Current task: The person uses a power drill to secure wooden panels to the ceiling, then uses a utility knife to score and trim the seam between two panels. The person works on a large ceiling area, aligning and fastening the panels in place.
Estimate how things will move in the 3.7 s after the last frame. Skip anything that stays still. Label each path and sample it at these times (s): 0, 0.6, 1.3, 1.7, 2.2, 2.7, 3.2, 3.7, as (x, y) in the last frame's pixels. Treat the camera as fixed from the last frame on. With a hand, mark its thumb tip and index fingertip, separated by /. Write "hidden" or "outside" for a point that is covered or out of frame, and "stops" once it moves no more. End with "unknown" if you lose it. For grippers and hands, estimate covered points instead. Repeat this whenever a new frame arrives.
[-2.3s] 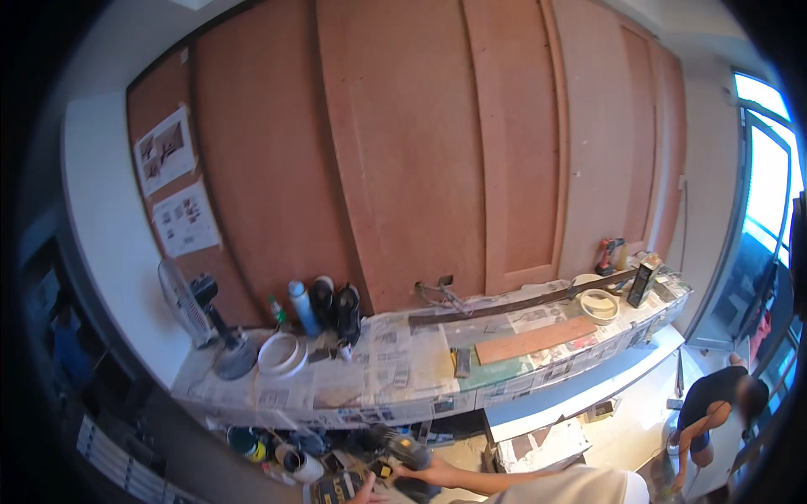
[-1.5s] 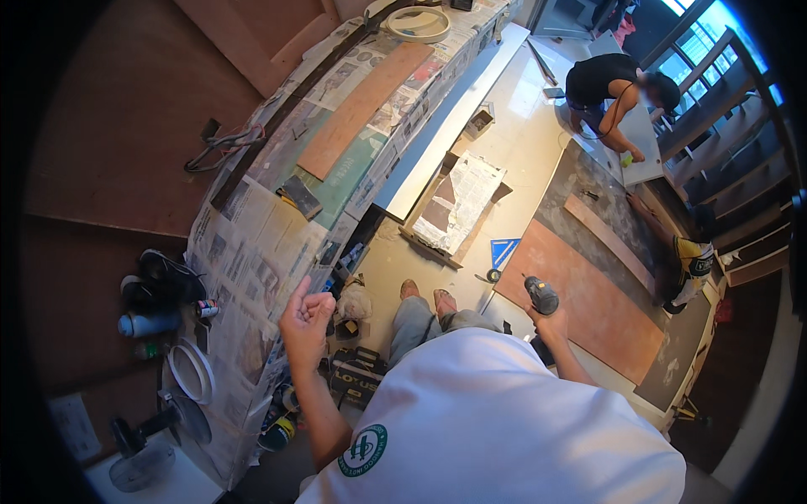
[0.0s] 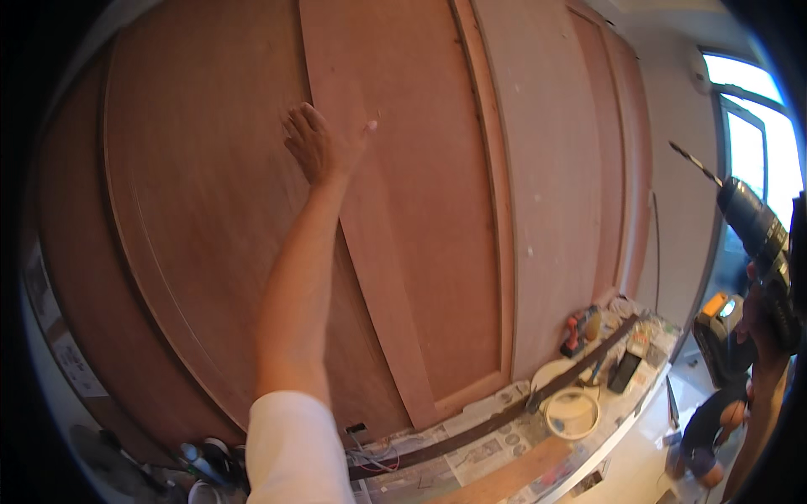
black and yellow cordless drill: (759, 239) outside outside outside outside outside outside outside
left hand: (377, 137)/(315, 108) (379, 124)/(325, 93) (383, 127)/(327, 95) (384, 126)/(329, 95) (381, 124)/(329, 92) (372, 93)/(320, 66) outside outside
right hand: (740, 329)/(753, 294) outside outside outside outside outside outside outside

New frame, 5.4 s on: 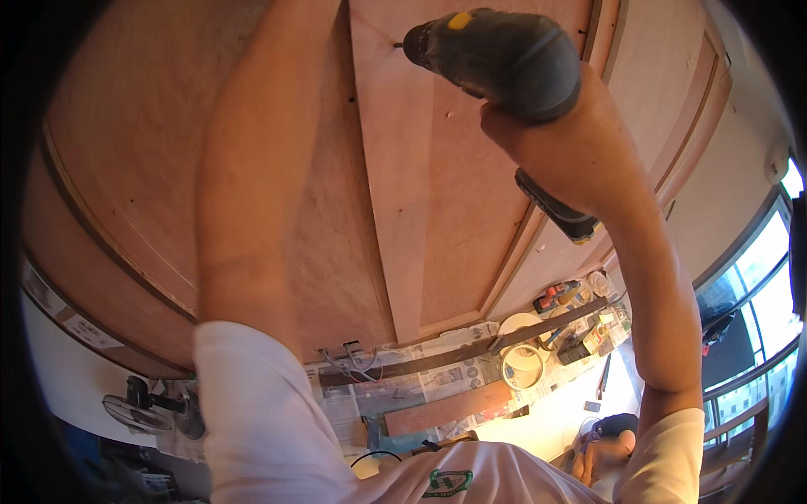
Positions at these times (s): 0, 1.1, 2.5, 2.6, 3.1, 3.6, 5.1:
black and yellow cordless drill: (511, 76) (528, 69) (545, 132) (542, 130) (529, 92) (541, 77) (428, 298)
right hand: (498, 109)/(510, 99) (500, 114)/(519, 102) (500, 159)/(509, 134) (496, 159)/(506, 133) (503, 131)/(514, 109) (514, 121)/(527, 114) (426, 313)/(441, 281)

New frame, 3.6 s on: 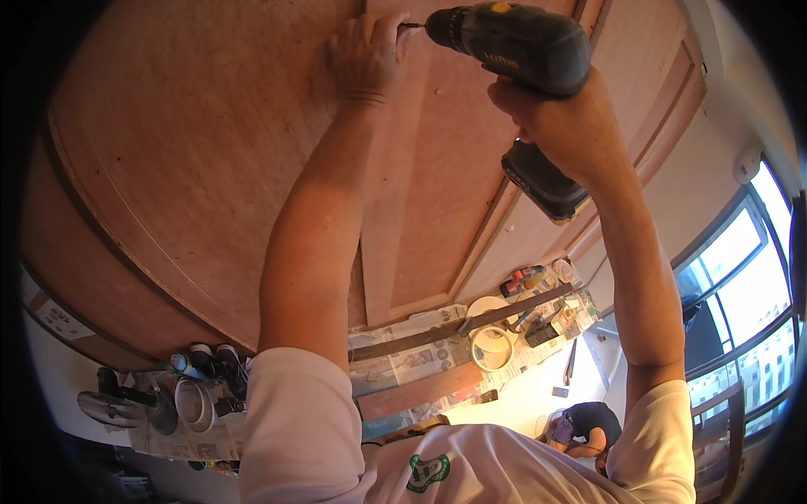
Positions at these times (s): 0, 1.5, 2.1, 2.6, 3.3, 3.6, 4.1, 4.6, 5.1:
black and yellow cordless drill: (527, 60) (423, 246) (426, 244) (427, 242) (427, 255) (433, 271) (420, 276) (480, 403) (479, 427)
left hand: (406, 28)/(405, 20) (405, 19)/(397, 18) (406, 22)/(401, 22) (419, 22)/(400, 31) (333, 116)/(345, 117) unknown
right hand: (504, 92)/(513, 90) (407, 279)/(422, 248) (400, 280)/(413, 262) (397, 281)/(410, 264) (399, 277)/(411, 259) (400, 311)/(407, 295) (402, 340)/(408, 325) (465, 444)/(470, 436) (477, 466)/(478, 449)

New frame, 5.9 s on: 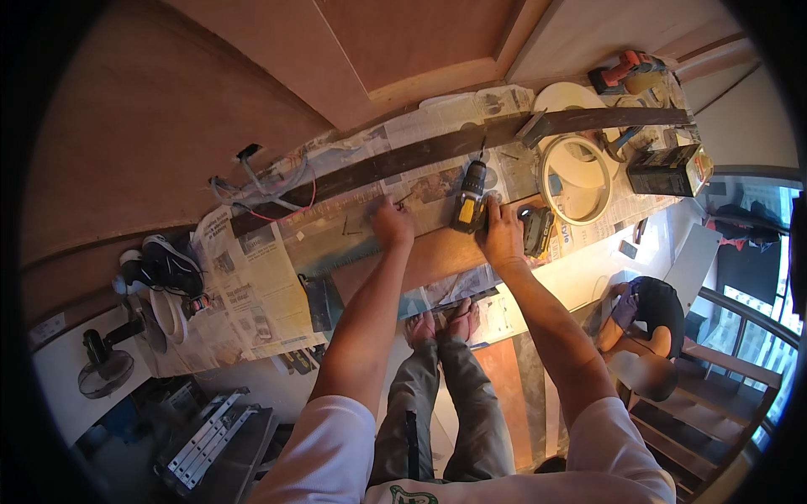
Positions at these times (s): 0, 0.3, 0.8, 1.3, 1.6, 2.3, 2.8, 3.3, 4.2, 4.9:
left hand: (404, 209)/(393, 198) (392, 211)/(374, 199) (363, 336)/(349, 330) (160, 214)/(117, 212) unknown
right hand: (482, 232)/(492, 197) (478, 228)/(487, 194) (478, 238)/(490, 196) (517, 271)/(539, 229) unknown

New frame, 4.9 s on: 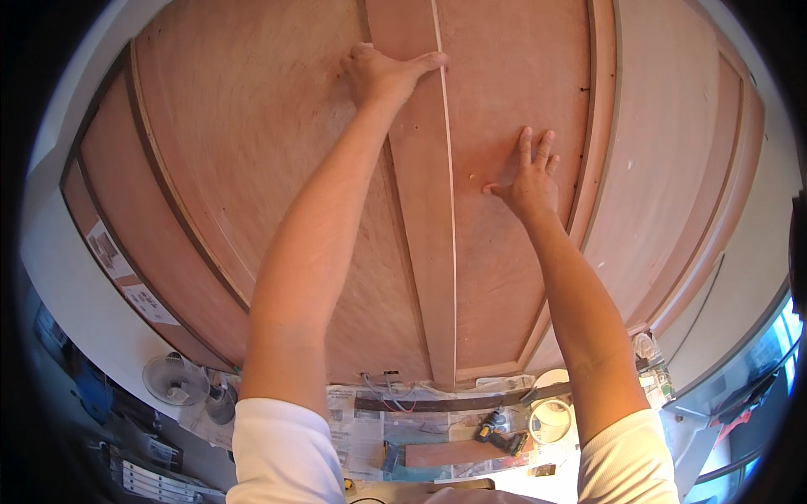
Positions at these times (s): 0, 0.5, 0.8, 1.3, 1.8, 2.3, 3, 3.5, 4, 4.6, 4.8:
long plywood strip: (420, 139) (429, 150) (428, 131) (423, 131) (424, 135) (427, 132) (421, 140) (416, 145) (433, 134) stops
left hand: (437, 62)/(375, 55) (356, 128)/(304, 97) unknown
right hand: (493, 191)/(528, 128) (455, 128)/(514, 74) (393, 63)/(469, 13) (384, 64)/(466, 18) (392, 65)/(462, 15) (393, 62)/(463, 12) (407, 43)/(426, 41) (403, 51)/(419, 49) (434, 49)/(434, 45) stops

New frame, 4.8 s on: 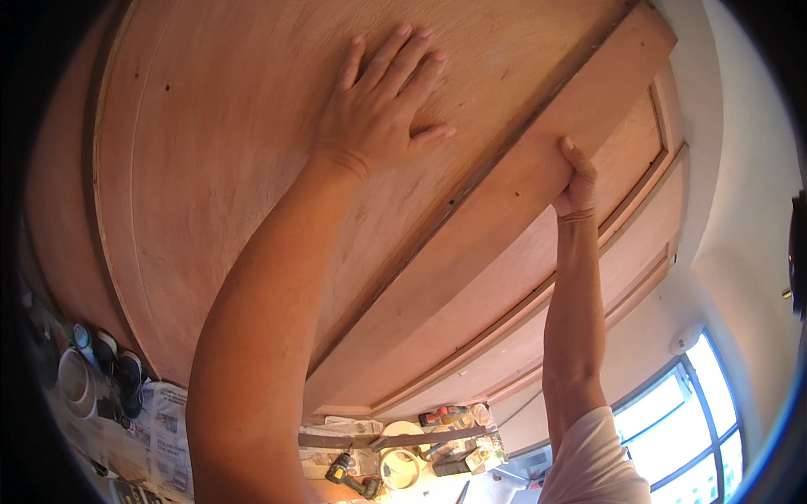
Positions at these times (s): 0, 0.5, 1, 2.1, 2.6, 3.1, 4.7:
long plywood strip: (511, 202) (590, 257) (569, 316) hidden hidden (564, 399) hidden
left hand: (450, 129)/(439, 59) (438, 125)/(432, 55) (423, 119)/(422, 47) unknown
right hand: (567, 140)/(552, 130) (643, 235)/(625, 203) (668, 266)/(646, 239) unknown

